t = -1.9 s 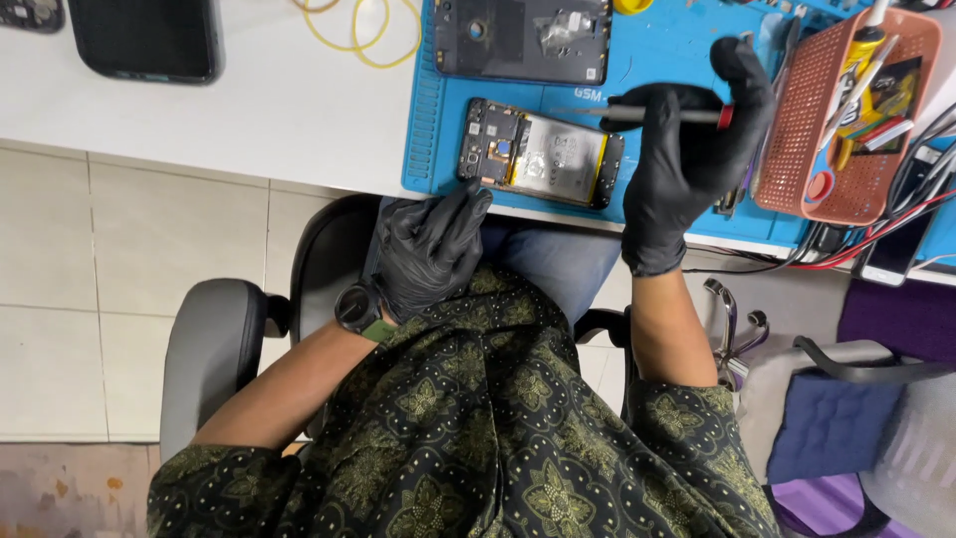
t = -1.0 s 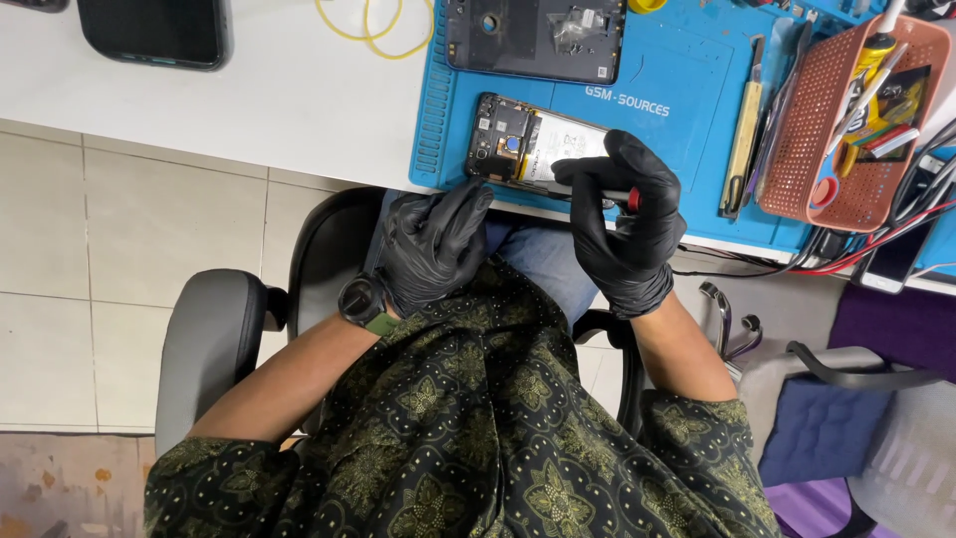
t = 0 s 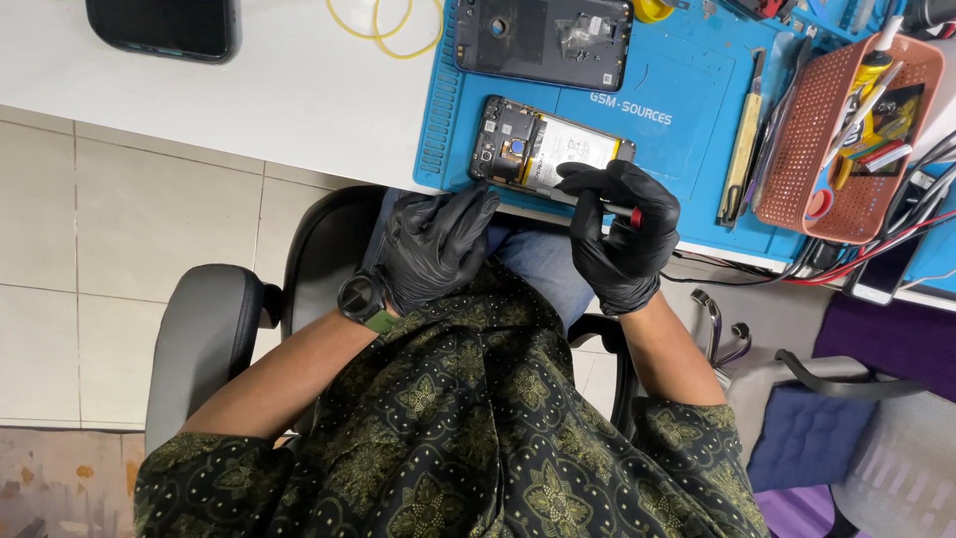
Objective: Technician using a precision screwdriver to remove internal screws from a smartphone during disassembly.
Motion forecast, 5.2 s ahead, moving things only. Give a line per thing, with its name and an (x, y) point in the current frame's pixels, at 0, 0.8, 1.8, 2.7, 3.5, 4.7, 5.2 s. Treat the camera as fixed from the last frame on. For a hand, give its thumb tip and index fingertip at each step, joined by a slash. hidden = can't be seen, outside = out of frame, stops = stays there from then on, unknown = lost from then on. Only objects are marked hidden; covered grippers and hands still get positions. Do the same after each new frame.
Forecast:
gray precision screwdriver with red cap: (575, 200) (556, 180) (671, 109) (684, 71) (676, 67) (576, 121) (576, 123)
left hand: (481, 224)/(496, 198) (492, 218)/(510, 190) (485, 227)/(515, 192) (484, 226)/(505, 186) (483, 227)/(507, 188) (491, 179)/(486, 112) (498, 182)/(487, 110)
right hand: (577, 181)/(609, 163) (549, 182)/(523, 113) (673, 79)/(748, 27) (700, 48)/(761, 1) (705, 46)/(758, 1) (601, 89)/(619, 59) (606, 91)/(622, 67)

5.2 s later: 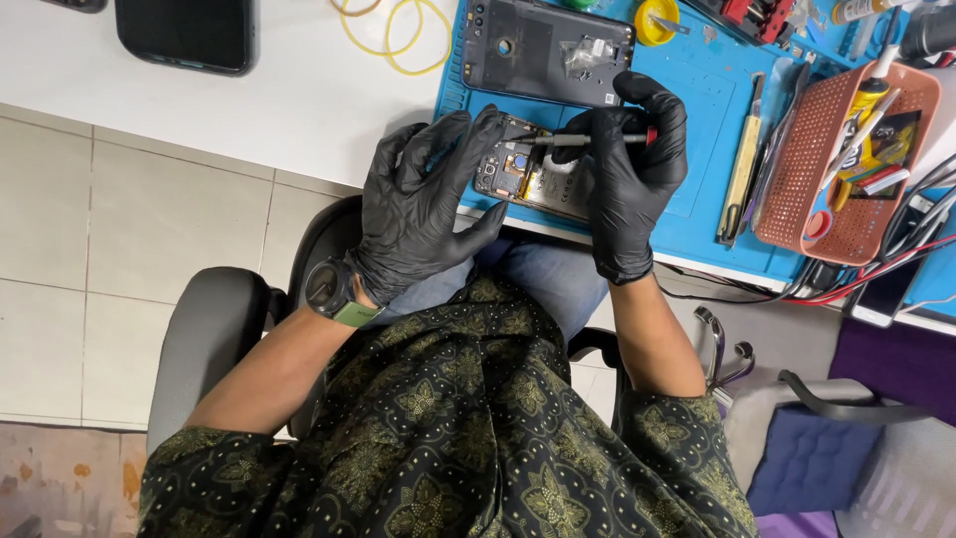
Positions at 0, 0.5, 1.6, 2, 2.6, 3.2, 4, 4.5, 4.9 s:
gray precision screwdriver with red cap: (578, 139) (568, 142) (552, 102) hidden hidden hidden hidden hidden (586, 142)
left hand: (502, 194)/(493, 125) (500, 196)/(497, 130) (501, 192)/(495, 123) (498, 202)/(492, 125) (498, 199)/(489, 123) (500, 194)/(484, 123) (501, 205)/(480, 127) (497, 205)/(480, 123) (507, 226)/(492, 132)
right hand: (608, 110)/(624, 88) (581, 114)/(592, 92) (519, 90)/(536, 70) (528, 167)/(518, 141) (539, 165)/(525, 143) (516, 92)/(518, 78) (529, 129)/(473, 57) (538, 122)/(525, 17) (555, 143)/(567, 48)

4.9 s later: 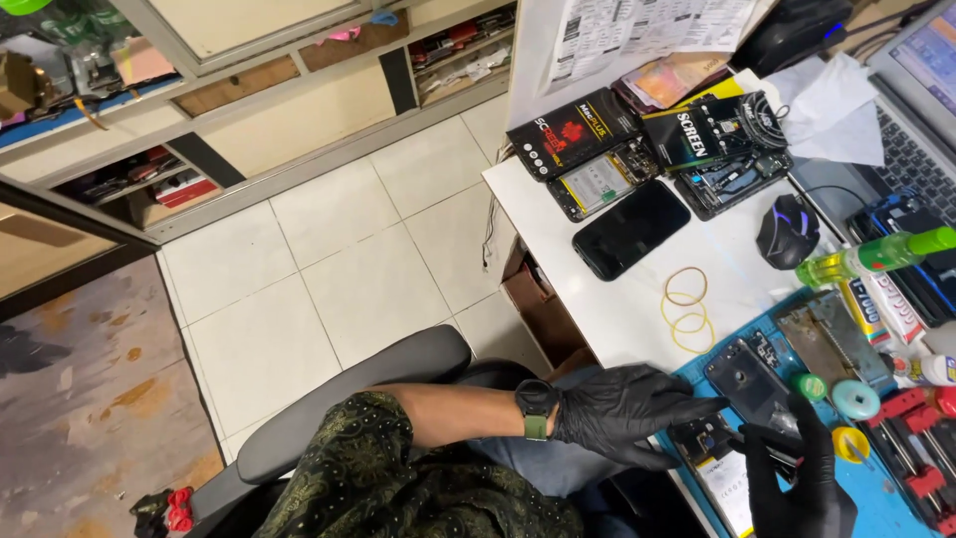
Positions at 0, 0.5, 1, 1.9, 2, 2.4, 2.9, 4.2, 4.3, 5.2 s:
gray precision screwdriver with red cap: (777, 453) (767, 446) (800, 460) (861, 485) (857, 485) (791, 449) (786, 439) (781, 437) (783, 438) (773, 436)
left hand: (672, 463)/(716, 398) (673, 461)/(718, 394) (673, 469)/(712, 415) (688, 454)/(715, 398) (688, 456)/(714, 397) (686, 452)/(715, 390) (681, 455)/(712, 393) (683, 455)/(739, 395) (685, 456)/(740, 394) (677, 460)/(730, 390)
right hand: (751, 437)/(797, 394) (762, 427)/(814, 385) (871, 451)/(905, 458) (895, 494)/(943, 501) (893, 495)/(939, 502) (817, 448)/(856, 445) (814, 439)/(847, 435) (807, 435)/(839, 431) (806, 435)/(842, 433) (790, 440)/(831, 433)

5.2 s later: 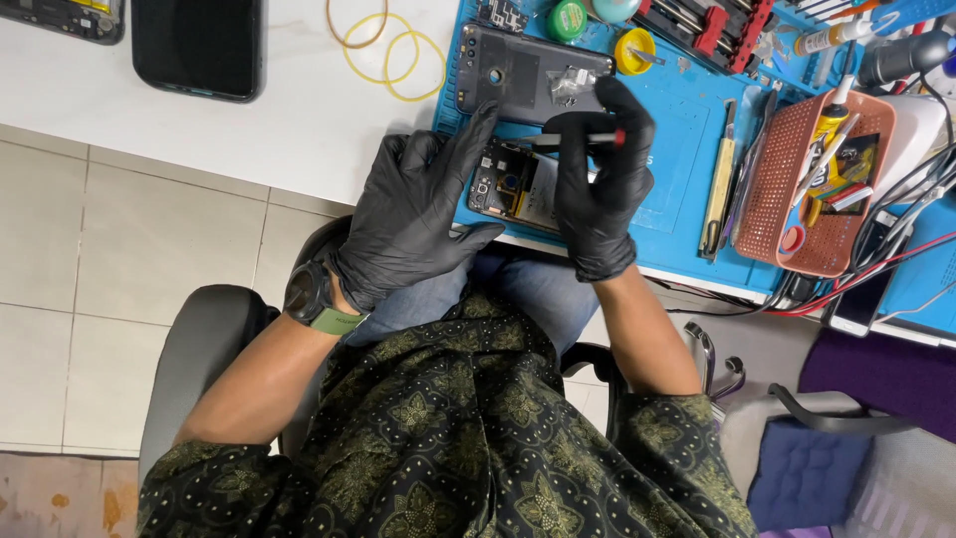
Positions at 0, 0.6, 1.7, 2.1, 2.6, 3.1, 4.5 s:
gray precision screwdriver with red cap: (559, 139) hidden (662, 94) (653, 101) (569, 169) (552, 175) (516, 203)
left hand: (503, 225)/(492, 121) (514, 218)/(488, 111) (508, 222)/(483, 134) (507, 220)/(482, 137) (486, 190)/(468, 141) (478, 185)/(443, 124) (452, 174)/(428, 132)
right hand: (576, 126)/(605, 90) (506, 103)/(490, 77) (688, 76)/(739, 39) (681, 88)/(733, 52) (603, 148)/(647, 118) (586, 160)/(622, 128) (526, 186)/(537, 172)

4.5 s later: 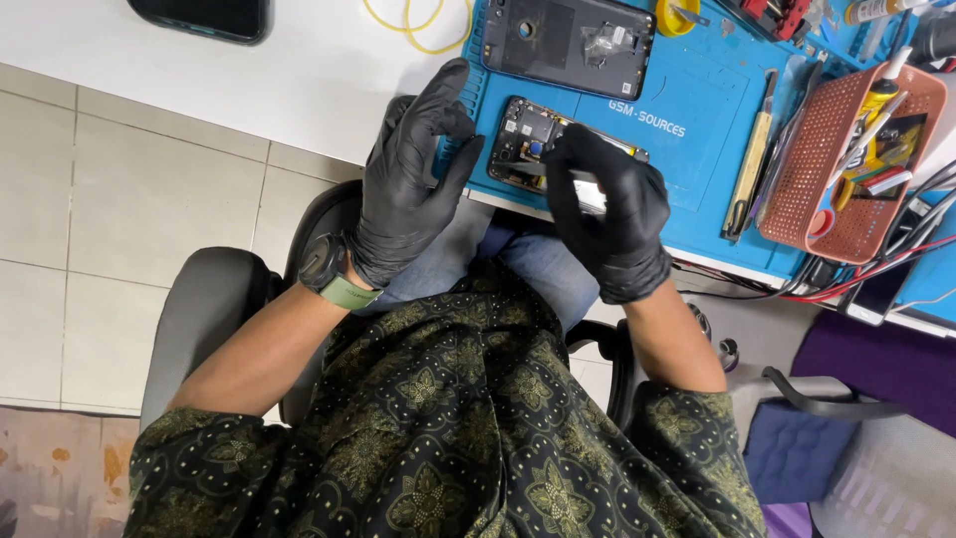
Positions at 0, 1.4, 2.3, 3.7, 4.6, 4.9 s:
gray precision screwdriver with red cap: (547, 170) (556, 132) (546, 139) (586, 119) (588, 127) (572, 128)
left hand: (477, 136)/(457, 87) (490, 149)/(470, 94) (490, 150)/(475, 95) (500, 148)/(500, 119) (497, 151)/(495, 106) (492, 150)/(490, 96)
right hand: (557, 153)/(575, 137) (549, 132)/(539, 75) (547, 133)/(532, 93) (608, 95)/(614, 68) (606, 102)/(607, 81) (535, 137)/(528, 116)

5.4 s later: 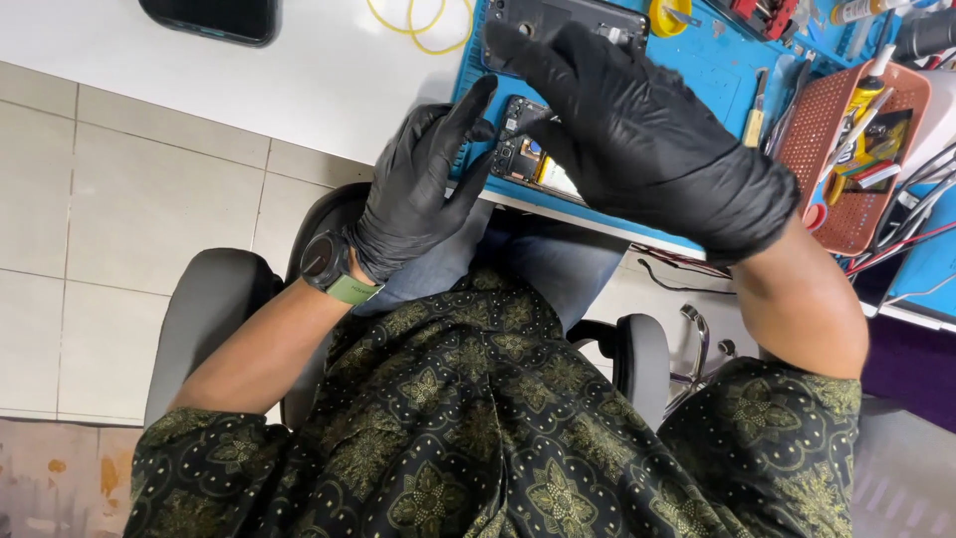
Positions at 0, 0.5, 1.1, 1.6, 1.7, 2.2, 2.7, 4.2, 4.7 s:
gray precision screwdriver with red cap: (535, 126) (617, 84) (715, 34) (692, 53) (690, 53) (686, 56) (622, 116) (594, 101) (597, 102)
left hand: (489, 150)/(480, 92) (490, 152)/(484, 93) (499, 154)/(508, 112) (501, 148)/(508, 103) (501, 150)/(506, 99) (500, 150)/(506, 104) (499, 145)/(482, 81) (483, 141)/(481, 101) (495, 148)/(474, 94)
right hand: (531, 126)/(495, 32) (510, 105)/(502, 57) (722, 13)/outside (719, 33)/(791, 2) (718, 31)/(785, 1) (711, 33)/(775, 1) (654, 87)/(693, 52) (618, 70)/(638, 41) (625, 71)/(645, 43)

